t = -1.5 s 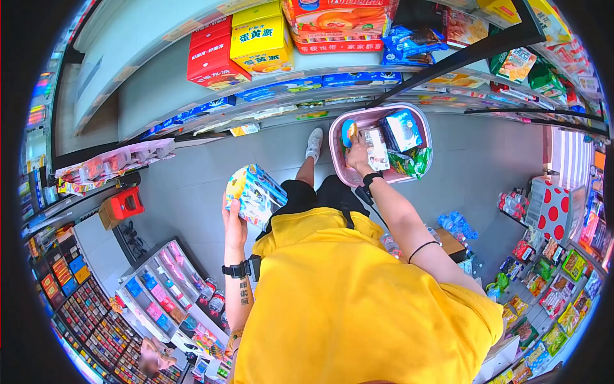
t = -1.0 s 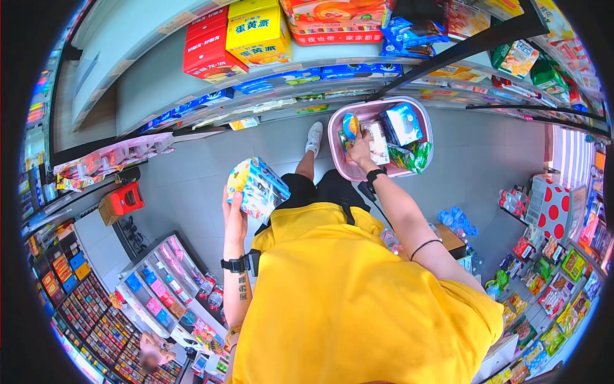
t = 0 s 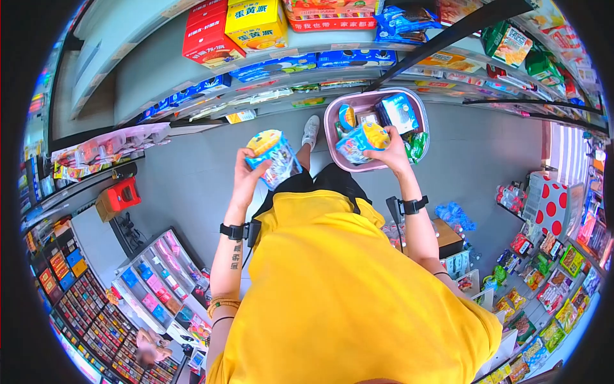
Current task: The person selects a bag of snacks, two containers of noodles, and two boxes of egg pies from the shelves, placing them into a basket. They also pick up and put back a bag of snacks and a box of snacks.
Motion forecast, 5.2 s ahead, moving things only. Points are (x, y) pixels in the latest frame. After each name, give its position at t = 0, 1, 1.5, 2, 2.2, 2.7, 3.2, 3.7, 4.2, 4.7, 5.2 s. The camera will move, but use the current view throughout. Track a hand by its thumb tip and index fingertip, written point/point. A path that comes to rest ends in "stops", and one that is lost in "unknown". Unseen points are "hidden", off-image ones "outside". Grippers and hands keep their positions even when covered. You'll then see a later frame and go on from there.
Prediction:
blue and yellow snack cup: (273, 157) (255, 172) (282, 172) (354, 135) (351, 137) (347, 136) (346, 136) (350, 139) stops
red pie box: (213, 47) (213, 47) (213, 47) (213, 47) (213, 47) (213, 47) (213, 47) (213, 47) (213, 47) (216, 41) (197, 48)
red pie box: (206, 18) (206, 18) (206, 18) (206, 18) (206, 18) (206, 18) (206, 18) (206, 18) (206, 18) (210, 18) (188, 28)
left hand: (268, 163)/(254, 156) (249, 178)/(237, 172) (282, 184)/(265, 150) (276, 164)/(266, 145) (252, 183)/(244, 176) (251, 218)/(246, 217) (253, 204)/(247, 201) (252, 193)/(245, 185) (204, 87)/(169, 56) (219, 59)/(199, 13) (204, 64)/(176, 24)
right hand: (365, 152)/(381, 131) (361, 149)/(364, 145) (325, 155)/(323, 142) (364, 138)/(370, 135) (359, 137)/(364, 133) (355, 140)/(357, 131) (355, 137)/(354, 134) (366, 150)/(370, 142) (369, 199)/(370, 196) (356, 209)/(357, 207) (361, 207)/(360, 206)

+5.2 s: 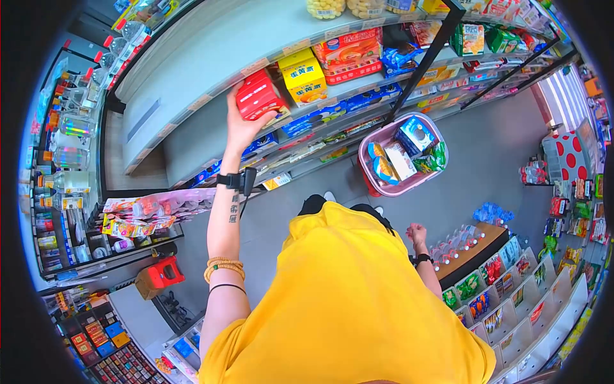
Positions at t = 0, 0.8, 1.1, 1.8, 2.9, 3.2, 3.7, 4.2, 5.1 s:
red pie box: (263, 104) (370, 187) (407, 193) (455, 227) (452, 213) (453, 214) (449, 209) (450, 215) (421, 194)
red pie box: (254, 87) (364, 163) (385, 183) (442, 208) (436, 202) (439, 205) (435, 203) (435, 209) (403, 187)
red pie box: (264, 74) (264, 74) (264, 74) (262, 75) (380, 182) (393, 195) (417, 175) (419, 166) (417, 164)
left hand: (276, 113)/(245, 83) (373, 207)/(357, 158) (324, 139)/(311, 121) (266, 77)/(255, 65) (378, 196)/(376, 170) (393, 204)/(393, 182) (412, 180)/(419, 164) (413, 170)/(423, 155) (409, 187)/(407, 174)
right hand: (411, 225)/(410, 224) (371, 210)/(381, 153) (415, 203)/(406, 179) (460, 243)/(455, 217) (457, 222)/(452, 206) (456, 217)/(453, 208) (452, 212)/(449, 204) (451, 219)/(449, 211) (425, 197)/(420, 179)

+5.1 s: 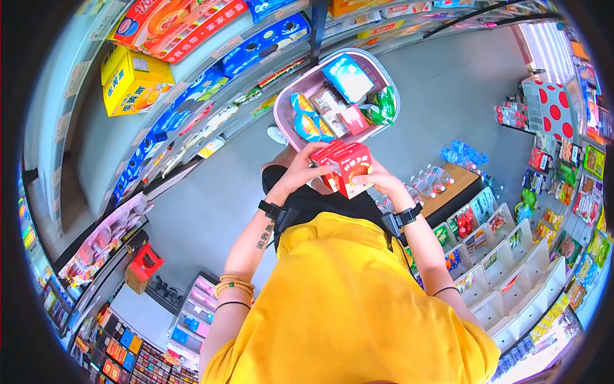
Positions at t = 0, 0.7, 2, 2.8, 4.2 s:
red pie box: (353, 170) (358, 151) (338, 132) stops
red pie box: (328, 161) (328, 104) (329, 98) stops
yellow egg pie boxes: (136, 82) (136, 82) (136, 82) (126, 82) (109, 111)
left hand: (331, 168)/(329, 147) (314, 107)/(329, 91) (307, 115)/(315, 102) (137, 105)/(83, 86) (129, 116)/(89, 84)
right hand: (354, 182)/(352, 149) (351, 164)/(367, 143) (337, 144)/(349, 125) (373, 152)/(377, 142) (371, 184)/(371, 183)

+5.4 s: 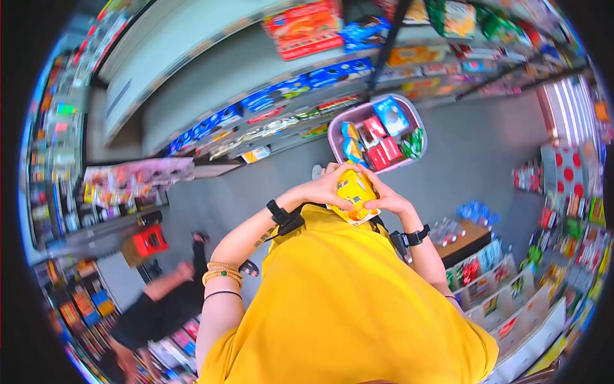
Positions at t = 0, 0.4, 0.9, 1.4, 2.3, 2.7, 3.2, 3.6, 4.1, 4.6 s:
yellow egg pie boxes: (355, 195) (344, 156) (356, 137) (357, 136) (353, 132) stops
red-orange snack cake bag: (305, 30) (305, 30) (305, 30) (305, 30) (305, 30) (305, 30) (305, 30) (307, 28) (287, 42) (306, 132)
left hand: (350, 210)/(355, 169) (347, 173)/(356, 142) (356, 153)/(372, 132) (347, 149)/(373, 122) (305, 175)/(305, 163) (297, 159)/(295, 146) (285, 46)/(251, 31) (297, 28)/(286, 18) (261, 27)/(268, 31) (282, 129)/(292, 121)
right hand: (365, 207)/(360, 166) (395, 210)/(400, 204) (383, 264)/(384, 262) (379, 257)/(379, 256) (512, 314)/(482, 298) (492, 307)/(458, 296) (374, 171)/(379, 165) (401, 221)/(399, 221) (392, 209)/(390, 208) (365, 167)/(360, 163)

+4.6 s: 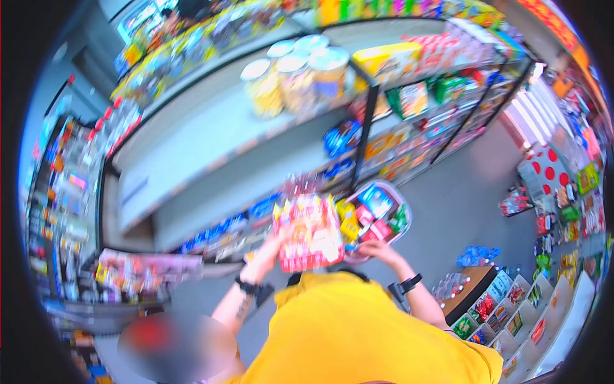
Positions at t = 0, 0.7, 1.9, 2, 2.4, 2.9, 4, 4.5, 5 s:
red-orange snack cake bag: (309, 230) (341, 235) (395, 243) (396, 241) (412, 241) (389, 218) (373, 221) stops
blue snack packet: (334, 147) (334, 147) (334, 147) (334, 147) (334, 147) (334, 147) (334, 147) (336, 131) (327, 129)
left hand: (291, 231)/(297, 223) (339, 244)/(345, 244) (286, 267)/(284, 271) (289, 263)/(286, 266) (283, 262)/(281, 263) (280, 267)/(279, 268) (357, 152)/(346, 119) (347, 148)/(345, 121) (334, 151)/(332, 118)
right hand: (362, 250)/(357, 248) (358, 247)/(356, 228) (399, 255)/(411, 247) (398, 254)/(412, 245) (410, 252)/(426, 249) (393, 225)/(411, 213) (387, 224)/(398, 209) (405, 229)/(414, 222) (402, 241)/(410, 233)

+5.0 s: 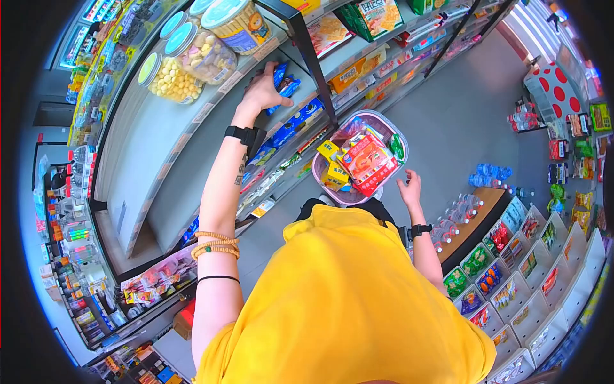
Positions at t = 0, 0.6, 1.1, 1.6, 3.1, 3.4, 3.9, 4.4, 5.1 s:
blue snack packet: (291, 88) (277, 89) (325, 172) (343, 211) (351, 191) (356, 193) (356, 193) (347, 195) (339, 197)
blue snack packet: (282, 81) (269, 78) (315, 159) (324, 206) (298, 196) (304, 195) (300, 200) (305, 198) (360, 201)
blue snack packet: (276, 77) (260, 82) (304, 169) (313, 209) (295, 206) (300, 203) (293, 207) (301, 209) (285, 204)
left hand: (288, 102)/(276, 64) (276, 100)/(256, 70) (331, 188)/(309, 151) (323, 210)/(326, 199) (296, 205)/(297, 198) (300, 204)/(303, 195) (298, 208)/(298, 199) (303, 214)/(305, 198) (294, 207)/(287, 205)
right hand: (398, 179)/(407, 170) (401, 171)/(409, 162) (314, 207)/(326, 150) (341, 227)/(333, 197) (345, 194)/(352, 197) (353, 201)/(358, 190) (356, 196)/(363, 200) (354, 200)/(356, 199) (357, 201)/(363, 194)

